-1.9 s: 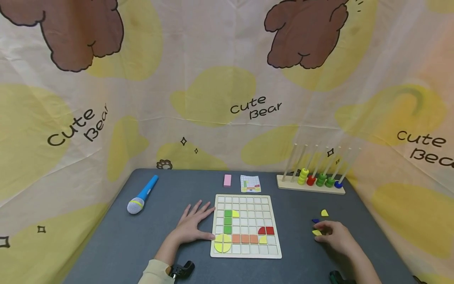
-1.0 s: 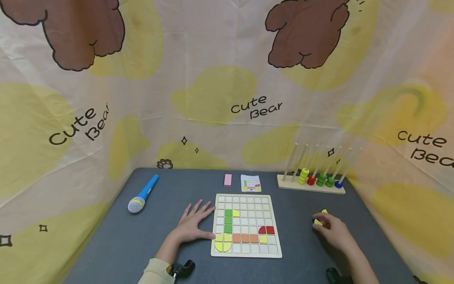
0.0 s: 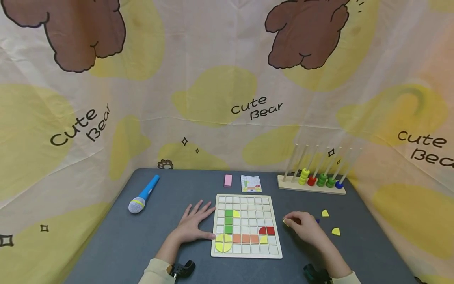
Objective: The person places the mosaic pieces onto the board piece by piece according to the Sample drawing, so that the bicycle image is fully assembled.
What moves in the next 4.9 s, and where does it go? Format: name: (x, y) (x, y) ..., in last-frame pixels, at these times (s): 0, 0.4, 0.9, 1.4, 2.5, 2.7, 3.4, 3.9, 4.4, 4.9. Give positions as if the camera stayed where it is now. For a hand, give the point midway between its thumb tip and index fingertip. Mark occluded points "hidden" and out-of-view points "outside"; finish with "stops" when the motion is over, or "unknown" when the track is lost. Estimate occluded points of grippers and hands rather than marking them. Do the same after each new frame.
yellow quarter-circle mosaic piece: (284, 220) (274, 232) (272, 239) stops
yellow quarter-circle mosaic piece: (325, 213) (325, 213) (325, 213) (325, 213) (325, 213) (325, 214) (324, 214) (315, 210) (297, 215) (291, 216)
right hand: (282, 222) (271, 233) (269, 240) (270, 237) (313, 212) (318, 214) (319, 215) (308, 211) (295, 215) (288, 215)

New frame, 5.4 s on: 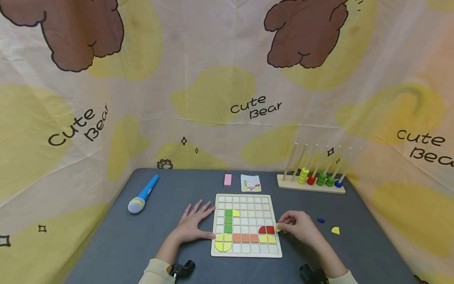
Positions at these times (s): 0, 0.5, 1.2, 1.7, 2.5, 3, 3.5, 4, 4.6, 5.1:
yellow quarter-circle mosaic piece: (279, 230) (274, 243) (272, 249) stops
yellow quarter-circle mosaic piece: (336, 230) (336, 230) (336, 230) (336, 230) (336, 230) (335, 230) (335, 231) (335, 231) (331, 230) (314, 220)
right hand: (276, 226) (270, 238) (270, 246) (271, 246) (290, 224) (311, 219) (326, 223) (331, 231) (329, 233) (311, 223)

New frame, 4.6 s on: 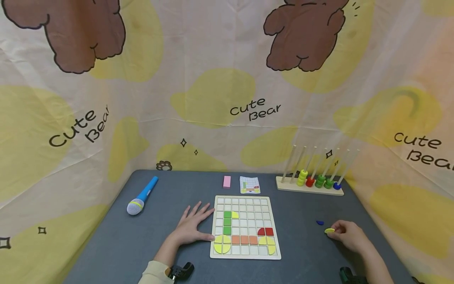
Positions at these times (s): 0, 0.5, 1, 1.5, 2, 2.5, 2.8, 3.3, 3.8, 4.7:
yellow quarter-circle mosaic piece: (329, 231) (312, 222) (293, 224) (277, 230) (267, 241) (263, 248) stops
right hand: (328, 234) (310, 225) (291, 225) (276, 232) (264, 241) (260, 248) (261, 249) (263, 243) (282, 228) (315, 222)

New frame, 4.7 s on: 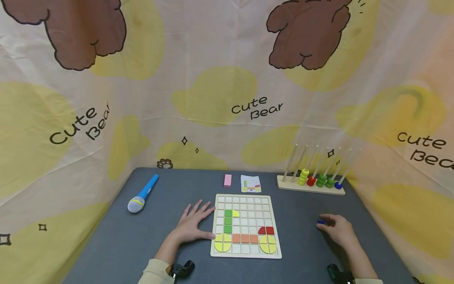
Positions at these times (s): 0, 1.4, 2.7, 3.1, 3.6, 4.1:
dark blue mosaic piece: (321, 222) (292, 222) (254, 240) (246, 244) (245, 245) hidden
right hand: (316, 221) (290, 224) (251, 243) (244, 249) (243, 249) unknown

